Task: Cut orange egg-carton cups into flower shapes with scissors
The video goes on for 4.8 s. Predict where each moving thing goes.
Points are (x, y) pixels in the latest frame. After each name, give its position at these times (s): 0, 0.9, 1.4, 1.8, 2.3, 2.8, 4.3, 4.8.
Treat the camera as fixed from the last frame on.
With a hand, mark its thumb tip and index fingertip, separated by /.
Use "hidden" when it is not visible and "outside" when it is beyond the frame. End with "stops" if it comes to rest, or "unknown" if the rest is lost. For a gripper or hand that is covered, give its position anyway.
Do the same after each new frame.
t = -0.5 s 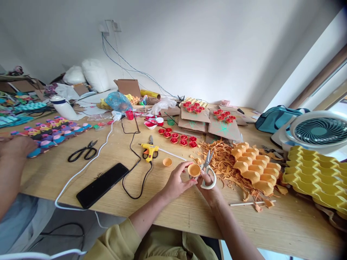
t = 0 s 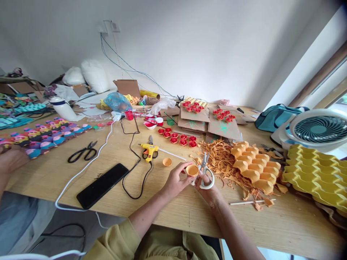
white-handled scissors: (204, 170) (204, 171) (205, 169) (206, 169) (212, 168) (211, 167) (208, 168) (206, 168)
orange egg-carton cup: (192, 170) (191, 171) (190, 172) (190, 171) (198, 166) (196, 167) (194, 168) (196, 172)
left hand: (196, 177)/(194, 164) (194, 177)/(195, 165) (194, 179)/(193, 165) (193, 178)/(192, 166) (184, 173)/(186, 164) (168, 166)/(170, 155) (192, 172)/(194, 162) (195, 174)/(200, 169)
right hand: (199, 172)/(193, 170) (198, 173)/(192, 172) (195, 177)/(194, 171) (194, 178)/(194, 172) (201, 170)/(202, 167) (199, 171)/(201, 168) (200, 170)/(195, 169) (198, 172)/(196, 169)

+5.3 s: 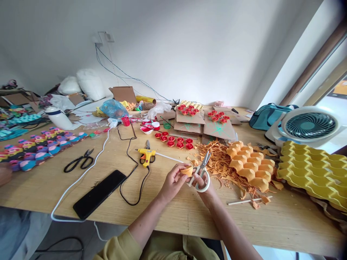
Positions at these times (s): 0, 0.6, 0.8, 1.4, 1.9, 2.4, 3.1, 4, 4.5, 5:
white-handled scissors: (202, 170) (199, 180) (197, 180) (199, 183) (202, 176) (197, 181) (195, 182) stops
orange egg-carton cup: (187, 171) (181, 171) (182, 171) (179, 169) (184, 172) (180, 169) (183, 171) stops
left hand: (188, 175)/(188, 172) (181, 171)/(184, 165) (182, 171)/(186, 163) (175, 164)/(185, 164) (188, 177)/(185, 165) (184, 172)/(182, 163) (186, 176)/(184, 165) (186, 178)/(185, 165) (184, 175)/(185, 163) (186, 177)/(186, 167)
right hand: (194, 174)/(192, 172) (195, 186)/(201, 187) (195, 188)/(200, 188) (200, 186)/(195, 195) (199, 180)/(199, 187) (193, 187)/(196, 191) (194, 188)/(196, 187) (194, 190)/(200, 193) stops

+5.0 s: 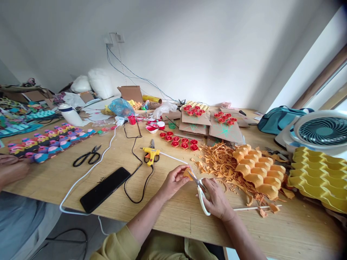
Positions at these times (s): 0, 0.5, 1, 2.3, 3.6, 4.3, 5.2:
white-handled scissors: (199, 186) (199, 185) (202, 183) (205, 181) stops
orange egg-carton cup: (188, 174) (186, 172) (186, 171) (185, 169) (181, 170) (174, 164) (174, 167)
left hand: (190, 179)/(190, 168) (188, 178)/(188, 164) (188, 176)/(186, 164) (183, 169)/(186, 163) (176, 164)/(185, 164) (175, 165)/(176, 158) (173, 173)/(177, 164)
right hand: (199, 193)/(203, 195) (198, 192)/(204, 197) (200, 188)/(202, 190) stops

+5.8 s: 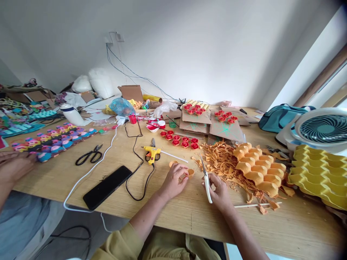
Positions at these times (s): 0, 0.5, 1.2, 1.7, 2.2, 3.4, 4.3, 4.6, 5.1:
orange egg-carton cup: (190, 173) (177, 161) (174, 164) (178, 166) (192, 177) stops
left hand: (185, 177)/(188, 177) (176, 165)/(179, 165) (172, 168)/(175, 169) (179, 171)/(179, 171) (195, 184)/(193, 174) (196, 183)/(195, 171) (193, 178)/(197, 176) (194, 179)/(198, 174) (194, 179)/(196, 171)
right hand: (203, 183)/(206, 187) (202, 182)/(205, 186) (202, 183)/(204, 186) (202, 183)/(204, 186) (198, 183)/(200, 176) (198, 182)/(199, 177) (199, 184)/(202, 181) stops

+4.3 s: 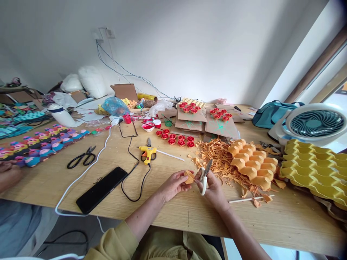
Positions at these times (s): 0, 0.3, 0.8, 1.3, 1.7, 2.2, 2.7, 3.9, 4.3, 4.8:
white-handled scissors: (205, 177) (206, 179) (204, 179) (203, 178) (210, 172) (204, 174) (204, 172) (204, 176) (205, 172) (204, 173)

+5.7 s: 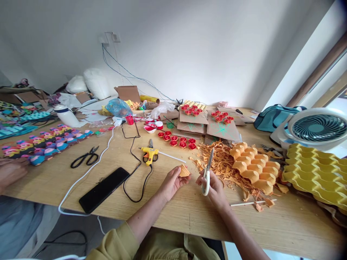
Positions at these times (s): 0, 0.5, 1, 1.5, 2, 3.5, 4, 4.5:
white-handled scissors: (208, 171) (203, 172) (200, 176) (196, 177) (194, 180) (204, 173) (206, 174) (203, 173)
orange egg-carton cup: (184, 171) (185, 172) (186, 170) (183, 168) (181, 168) (186, 170) (193, 176) (190, 175)
left hand: (181, 167)/(186, 168) (184, 171)/(185, 166) (187, 175)/(186, 164) (187, 175)/(183, 163) (185, 174)/(182, 162) (188, 175)/(185, 166) (195, 183)/(192, 171) (191, 178)/(190, 170)
right hand: (201, 179)/(201, 177) (199, 180)/(198, 179) (196, 183)/(198, 184) (195, 185)/(199, 187) (194, 188)/(198, 188) (197, 180)/(199, 179) (195, 183)/(198, 176) (195, 184)/(196, 176)

